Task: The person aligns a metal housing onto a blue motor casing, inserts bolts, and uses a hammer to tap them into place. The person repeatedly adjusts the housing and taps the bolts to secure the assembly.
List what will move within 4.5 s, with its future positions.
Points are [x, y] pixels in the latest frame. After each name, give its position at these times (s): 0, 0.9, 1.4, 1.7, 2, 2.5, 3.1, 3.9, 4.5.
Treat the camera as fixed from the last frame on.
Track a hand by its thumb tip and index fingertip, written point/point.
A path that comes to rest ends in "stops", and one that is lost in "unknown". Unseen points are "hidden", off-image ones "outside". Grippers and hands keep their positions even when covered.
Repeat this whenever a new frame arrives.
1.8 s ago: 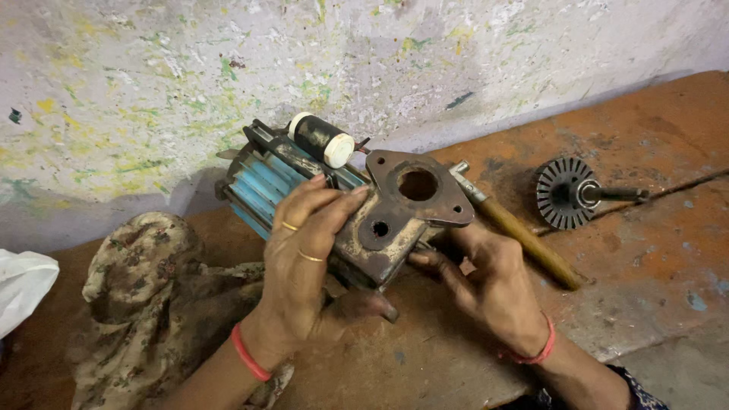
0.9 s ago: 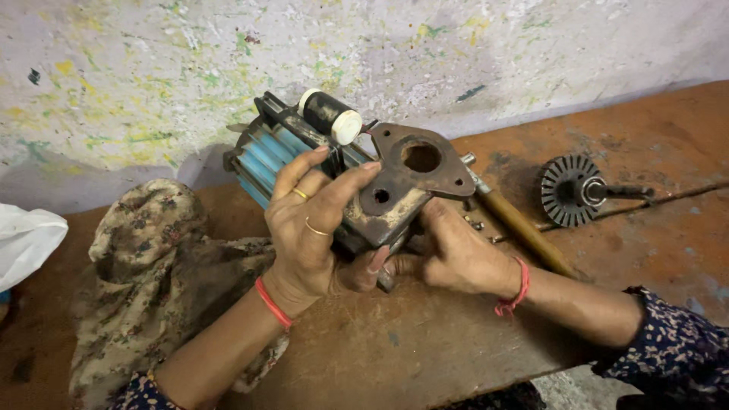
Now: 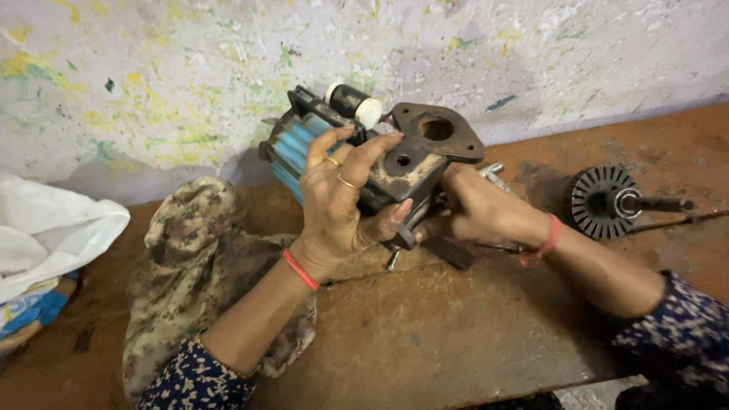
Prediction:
small steel bolt: [392, 261] [405, 275] [419, 262] [427, 256] [413, 258] [410, 254] [411, 261] [410, 254] hidden
left hand: [415, 205]/[389, 137] [454, 186]/[468, 143] [443, 176]/[467, 135] [442, 170]/[467, 134] [445, 173]/[465, 137] [446, 172]/[467, 131] [447, 176]/[468, 135] [441, 170]/[461, 132] [446, 155]/[461, 123]
right hand: [425, 239]/[413, 192] [439, 307]/[430, 285] [444, 294]/[443, 280] [453, 280]/[453, 268] [442, 296]/[426, 271] [415, 281]/[428, 255] [423, 258]/[427, 263] [418, 258]/[434, 257] [399, 251]/[431, 260]

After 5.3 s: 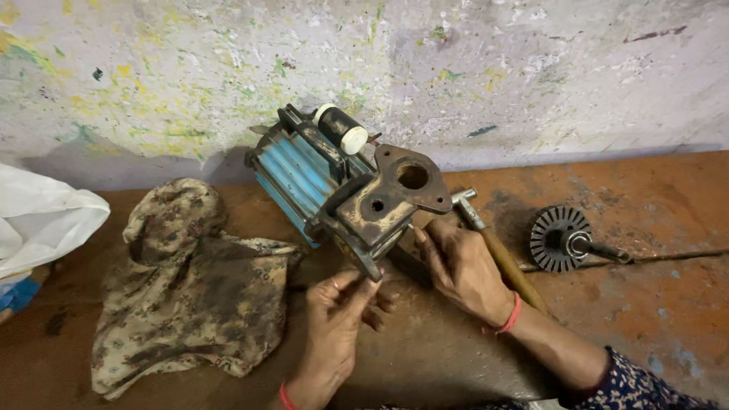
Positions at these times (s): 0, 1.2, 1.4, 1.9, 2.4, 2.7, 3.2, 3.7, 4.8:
blue finned motor with capacitor: [308, 171] [308, 171] [308, 171] [310, 169] [301, 207] [304, 210] [305, 211] [308, 210] [303, 217]
rusty cast-metal pump housing: [390, 205] [398, 197] [398, 197] [391, 203] [417, 186] [404, 174] [407, 180] [408, 177] [418, 171]
wooden-handled hammer: [499, 252] [499, 252] [499, 252] [499, 252] [499, 252] [499, 252] [499, 252] [499, 252] [543, 268]
left hand: [375, 282]/[384, 278] [371, 282]/[346, 280] [372, 295]/[306, 186] [315, 210]/[318, 117] [334, 182]/[276, 168] [334, 174]/[283, 158] [352, 181]/[335, 153] [349, 178]/[331, 151] [429, 109]/[434, 97]
right hand: [422, 236]/[433, 244] [464, 183]/[449, 178] [415, 192]/[427, 130] [376, 260]/[387, 174] [432, 234]/[348, 127] [427, 215]/[353, 86] [405, 212]/[371, 104] [436, 191]/[366, 96] [524, 275]/[525, 240]

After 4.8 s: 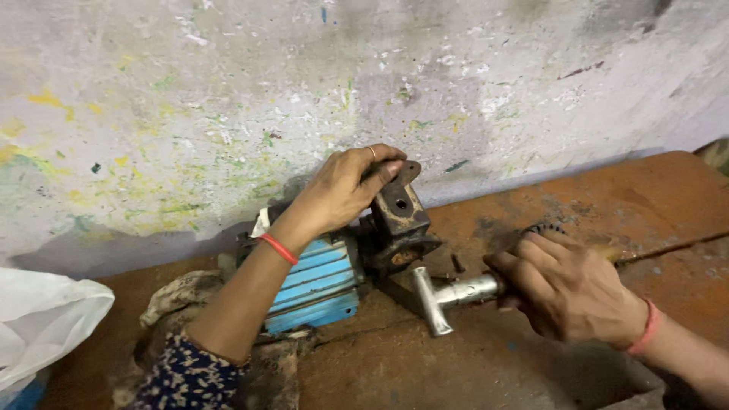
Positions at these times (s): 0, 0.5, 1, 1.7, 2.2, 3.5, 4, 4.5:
wooden-handled hammer: [518, 280] [505, 290] [524, 252] [482, 266] stops
left hand: [398, 165]/[402, 156] [391, 163]/[400, 157] [392, 162]/[399, 154] [422, 241]/[394, 150] [423, 248]/[392, 148] [425, 244]/[388, 148] stops
right hand: [507, 292]/[499, 260] [495, 289]/[485, 264] [504, 263]/[514, 242] [449, 259]/[453, 242] [422, 253]/[418, 259] [425, 253]/[431, 259] [425, 250]/[419, 238] [425, 256]/[417, 241]

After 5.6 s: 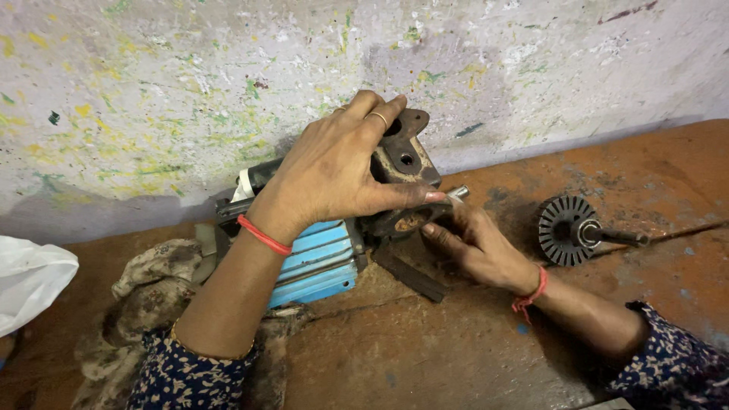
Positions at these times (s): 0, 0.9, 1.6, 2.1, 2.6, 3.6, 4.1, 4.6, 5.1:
right hand: [433, 227]/[426, 228] [427, 221]/[425, 238] [429, 219]/[415, 203] [423, 221]/[414, 233] [420, 220]/[415, 235] [425, 224]/[419, 220] [423, 218]/[422, 213] [424, 220]/[418, 231] [418, 221]/[413, 239]

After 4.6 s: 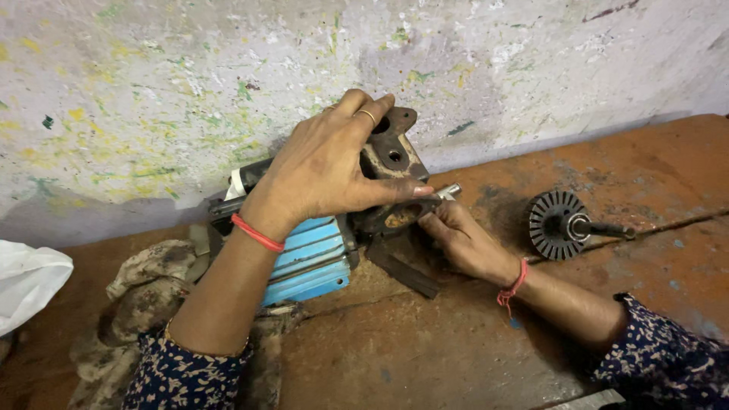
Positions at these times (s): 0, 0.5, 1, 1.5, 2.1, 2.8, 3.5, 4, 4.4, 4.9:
blue finned motor with capacitor: [285, 236] [285, 236] [285, 236] [285, 236] [285, 236] [283, 231] [294, 201] [281, 204] stops
rusty cast-metal pump housing: [392, 170] [393, 171] [394, 171] [395, 169] [397, 168] [391, 170] [389, 192] [385, 197] stops
left hand: [423, 204]/[381, 97] [426, 209]/[382, 99] [426, 208]/[384, 98] [427, 204]/[386, 98] [429, 203]/[388, 96] [429, 197]/[392, 100] [424, 249]/[438, 130] [423, 229]/[429, 135] [435, 214]/[431, 134] [439, 214]/[429, 150]
right hand: [421, 219]/[415, 230] [414, 220]/[410, 238] [414, 222]/[416, 244] [419, 221]/[415, 224] [420, 220]/[420, 232] [432, 198]/[423, 218] [420, 225]/[427, 217] [420, 228]/[425, 212] [413, 213]/[410, 219] [415, 213]/[415, 229]

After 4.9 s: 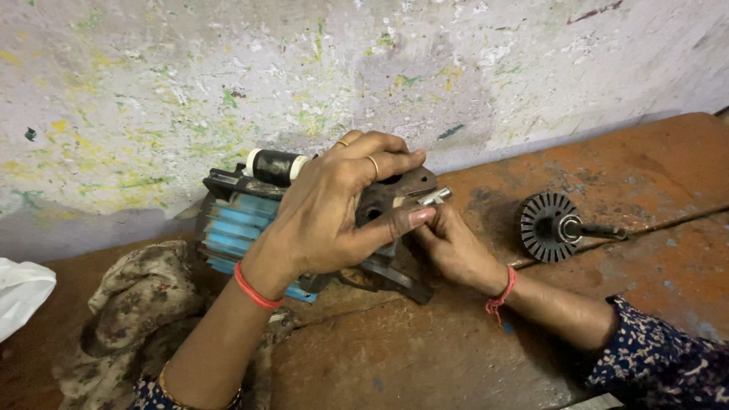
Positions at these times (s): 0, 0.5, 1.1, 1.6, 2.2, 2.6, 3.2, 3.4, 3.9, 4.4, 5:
wooden-handled hammer: [478, 245] [478, 245] [478, 245] [478, 245] [475, 248] [478, 255] [526, 139] [537, 143] [522, 109] [536, 109] [529, 113]
left hand: [429, 229]/[417, 161] [431, 257]/[418, 154] [429, 254]/[418, 152] [432, 251]/[419, 153] [387, 287]/[368, 105] [374, 279]/[369, 131] [377, 278]/[354, 162] [382, 280]/[355, 160] [384, 277]/[358, 157] [382, 278]/[359, 160] [387, 263]/[362, 149]
right hand: [406, 220]/[406, 236] [415, 235]/[410, 228] [422, 237]/[421, 218] [418, 236]/[421, 219] [448, 227]/[466, 217] [450, 228]/[470, 225] [469, 158]/[475, 133] [486, 148]/[458, 132] [479, 129]/[460, 118] [468, 128]/[458, 110] [461, 133]/[437, 124]

